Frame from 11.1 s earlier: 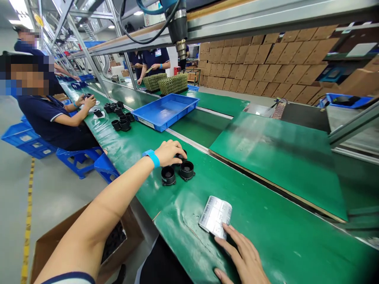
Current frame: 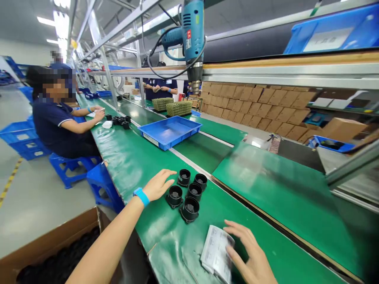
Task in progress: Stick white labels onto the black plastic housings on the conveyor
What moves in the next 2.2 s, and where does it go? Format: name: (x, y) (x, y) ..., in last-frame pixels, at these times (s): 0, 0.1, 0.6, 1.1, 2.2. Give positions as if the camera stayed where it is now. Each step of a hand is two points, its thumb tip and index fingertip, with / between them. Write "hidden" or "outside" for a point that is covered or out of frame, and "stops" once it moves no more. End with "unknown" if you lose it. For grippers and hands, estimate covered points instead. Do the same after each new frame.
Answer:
left hand: (174, 180)/(178, 173) (179, 180)/(181, 172) (185, 184)/(185, 183) (172, 196)/(174, 192) (184, 205)/(180, 184)
right hand: (226, 244)/(221, 230) (217, 225)/(214, 219) (199, 190)/(203, 194) (202, 194)/(208, 194) (206, 193)/(200, 181)

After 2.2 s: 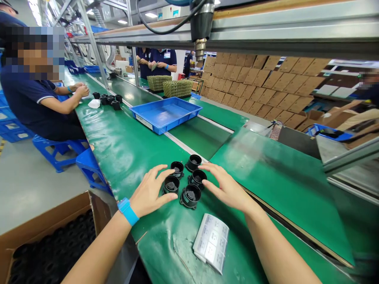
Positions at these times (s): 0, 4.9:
left hand: (177, 195)/(174, 171) outside/(188, 277)
right hand: (202, 182)/(197, 168) outside

